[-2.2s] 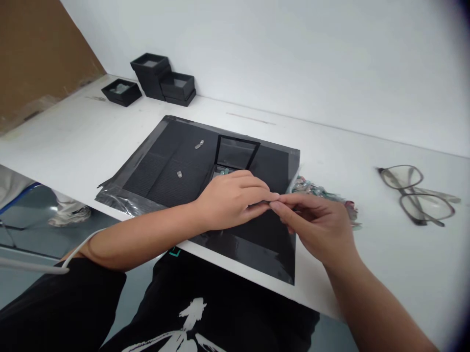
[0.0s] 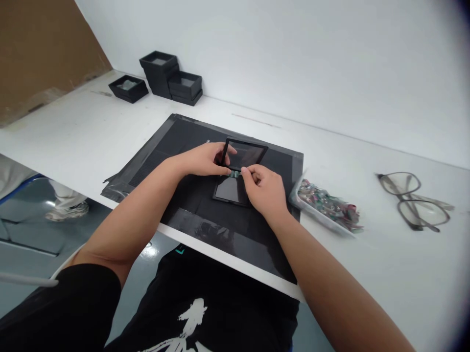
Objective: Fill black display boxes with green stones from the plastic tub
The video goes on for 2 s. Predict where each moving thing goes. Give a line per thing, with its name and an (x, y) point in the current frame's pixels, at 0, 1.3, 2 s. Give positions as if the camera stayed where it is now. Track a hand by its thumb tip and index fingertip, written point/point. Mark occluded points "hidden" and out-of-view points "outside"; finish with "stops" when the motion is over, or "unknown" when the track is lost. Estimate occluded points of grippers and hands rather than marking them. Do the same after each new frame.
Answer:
small green stone: hidden (319, 199) (351, 196)
left hand: (228, 173)/(235, 155) (292, 262)/(305, 261) (281, 239)/(292, 240)
right hand: (241, 170)/(242, 180) (323, 209)/(318, 205) (351, 201)/(339, 191)

